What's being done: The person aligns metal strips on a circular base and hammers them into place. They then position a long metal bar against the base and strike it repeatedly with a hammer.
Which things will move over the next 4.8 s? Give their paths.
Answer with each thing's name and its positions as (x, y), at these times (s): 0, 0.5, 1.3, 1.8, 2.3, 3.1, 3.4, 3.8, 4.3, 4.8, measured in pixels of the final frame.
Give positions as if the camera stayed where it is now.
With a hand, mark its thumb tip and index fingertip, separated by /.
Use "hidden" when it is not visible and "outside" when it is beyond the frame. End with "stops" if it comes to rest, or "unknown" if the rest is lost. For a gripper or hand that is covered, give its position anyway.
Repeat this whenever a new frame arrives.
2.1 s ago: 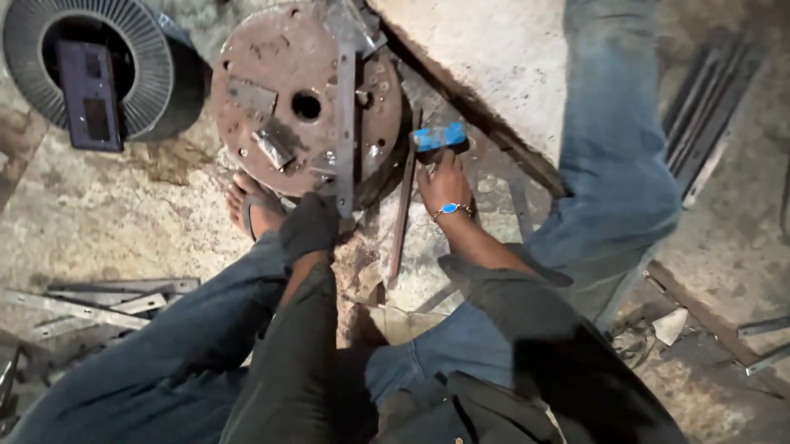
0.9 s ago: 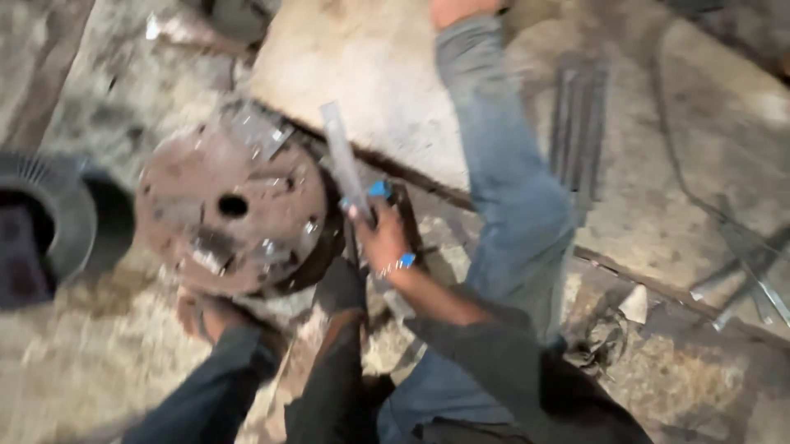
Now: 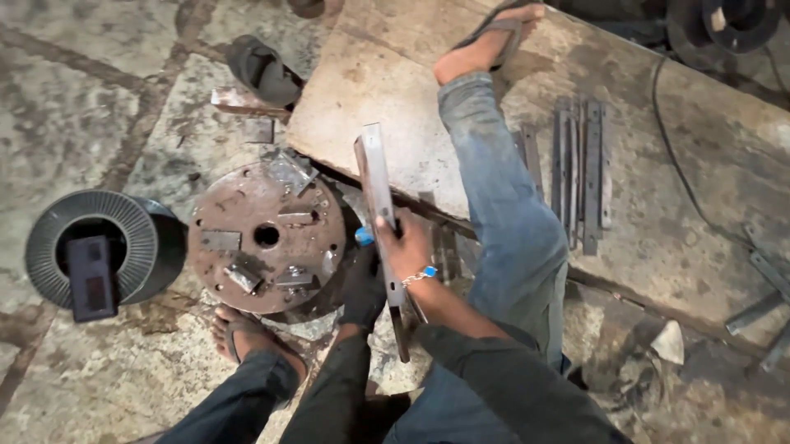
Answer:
flat grey slotted metal strip: (383, 212) (379, 233) (362, 232) (366, 236) (363, 231) (359, 234) (361, 232) (360, 232) (358, 241) (362, 245)
long rusty metal bar: (380, 249) (350, 235) (344, 231) (348, 234) (345, 231) (341, 231) (342, 231) (345, 231) (344, 245) (347, 249)
left hand: (382, 261)/(375, 245) (341, 229)/(354, 226) (337, 231)/(342, 221) (339, 232)/(344, 221) (337, 231)/(341, 222) (334, 232)/(340, 224) (335, 231)/(340, 224) (340, 243)/(341, 230) (351, 220)/(357, 208) (330, 240)/(335, 227)
right hand: (376, 221)/(385, 219) (378, 240)/(388, 230) (359, 244)/(380, 226) (362, 245)/(385, 225) (364, 245)/(382, 229) (357, 246)/(367, 245) (359, 245)/(369, 243) (354, 252)/(361, 247) (355, 254)/(368, 244) (357, 254)/(374, 232)

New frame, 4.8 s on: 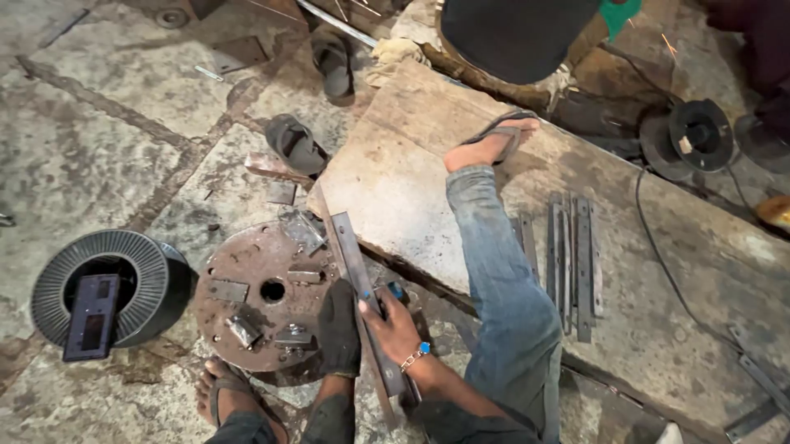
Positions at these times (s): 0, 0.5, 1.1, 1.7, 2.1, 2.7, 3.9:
flat grey slotted metal strip: (367, 300) (364, 300) (363, 298) (372, 291) (370, 288) stops
long rusty metal bar: (353, 302) (352, 305) (349, 300) (355, 285) stops

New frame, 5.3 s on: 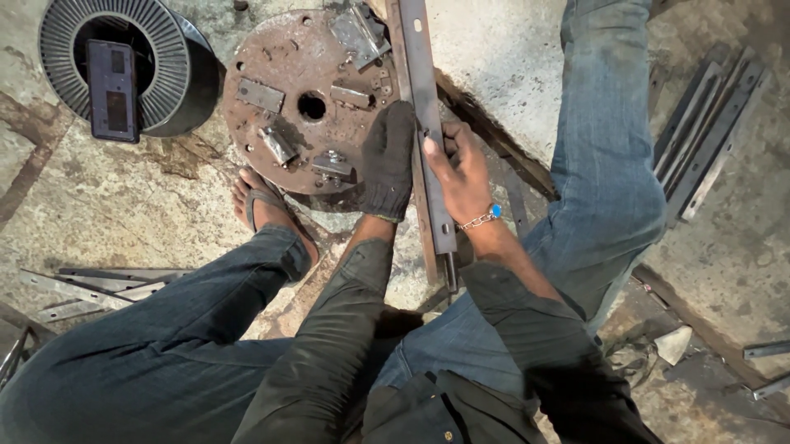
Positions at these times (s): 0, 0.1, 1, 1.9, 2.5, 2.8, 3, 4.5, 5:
right hand: (427, 143)/(434, 137) (427, 143)/(435, 137) (426, 142)/(432, 135) (427, 145)/(435, 134) (450, 132)/(455, 102) (424, 145)/(441, 105) stops

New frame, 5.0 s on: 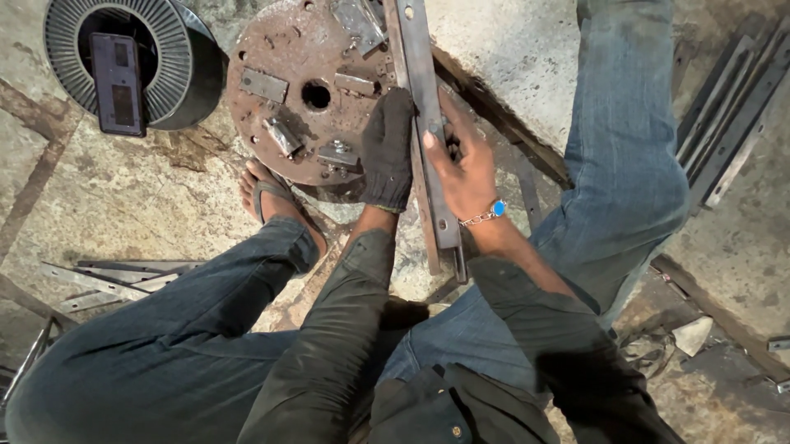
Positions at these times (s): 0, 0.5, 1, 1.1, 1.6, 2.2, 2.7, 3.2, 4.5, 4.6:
flat grey slotted metal strip: (427, 120) (427, 121) (425, 119) (425, 119) (425, 121) (425, 123) (426, 123) (427, 121) (378, 133) (366, 130)
long rusty metal bar: (411, 118) (409, 120) (408, 120) (407, 120) (407, 122) (409, 124) (409, 123) (411, 121) (372, 218) (372, 218)
left hand: (400, 103)/(399, 92) (399, 102)/(406, 94) (399, 102)/(409, 96) (399, 102)/(410, 98) (399, 103)/(412, 100) (398, 102)/(406, 92) (401, 104)/(409, 96) (399, 103)/(403, 91) (381, 147)/(363, 142) (376, 156)/(361, 153)
right hand: (425, 136)/(444, 92) (423, 139)/(441, 93) (422, 138)/(441, 92) (422, 138)/(441, 94) (421, 139)/(440, 95) (427, 137)/(441, 95) (428, 138)/(441, 97) (427, 137)/(441, 96) (404, 164)/(401, 142) (393, 170)/(389, 147)

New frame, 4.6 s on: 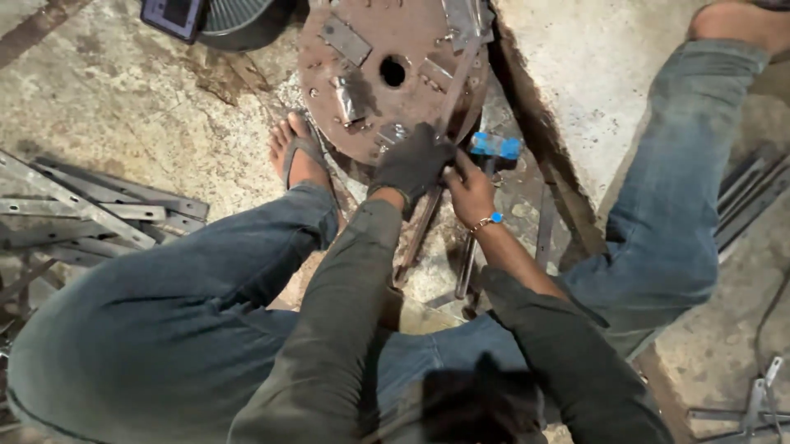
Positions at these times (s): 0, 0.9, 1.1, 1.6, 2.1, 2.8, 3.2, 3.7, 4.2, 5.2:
flat grey slotted metal strip: (447, 118) (416, 99) (419, 95) (421, 95) (418, 109) (417, 104) (418, 101) (421, 97) (416, 95) (411, 118)
blue-headed hammer: (491, 163) (481, 152) (486, 146) (482, 87) (453, 92) (474, 102) (457, 108) (473, 94) (493, 78) (453, 89)
left hand: (452, 148)/(429, 139) (394, 132)/(386, 126) (392, 129)/(389, 126) (400, 116)/(398, 113) (400, 131)/(395, 134) (400, 129)/(395, 127) (405, 121)/(404, 118) (403, 123)/(401, 121) (394, 134)/(389, 137) (396, 143)/(387, 139)
right hand: (452, 165)/(454, 142) (466, 187)/(487, 188) (470, 180)/(486, 185) (473, 131)/(485, 137) (461, 137)/(479, 146) (461, 152)/(474, 156) (449, 161)/(463, 167) (463, 149)/(476, 154) (474, 141)/(481, 148) (458, 147)/(472, 154)

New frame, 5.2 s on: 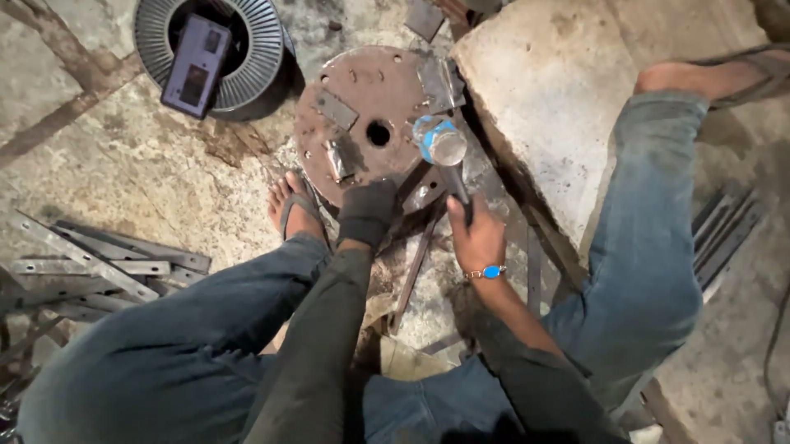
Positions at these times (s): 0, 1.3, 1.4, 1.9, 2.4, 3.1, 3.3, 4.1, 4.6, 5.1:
flat grey slotted metal strip: (411, 179) (420, 169) (423, 169) (417, 181) (419, 165) (426, 153) (431, 142) (414, 171) (398, 192) (433, 167)
blue-headed hammer: (446, 155) (470, 151) (466, 151) (471, 146) (475, 141) (448, 139) (465, 139) (465, 148) (482, 197) (478, 197)
left hand: (397, 200)/(389, 196) (402, 201)/(397, 198) (403, 203)/(398, 201) (395, 209)/(390, 210) (405, 204)/(397, 194) (420, 165)/(415, 164) (423, 162)/(418, 159) (404, 202)/(394, 196) (408, 191)/(404, 195) (432, 173)/(405, 146)
right hand: (450, 203)/(464, 210) (468, 196)/(477, 202) (467, 195)/(476, 202) (474, 189)/(482, 202) (468, 190)/(476, 199) (461, 181)/(472, 190) (464, 183)/(476, 186) (467, 194)/(479, 210) (474, 215)/(493, 214) (469, 215)/(466, 208)

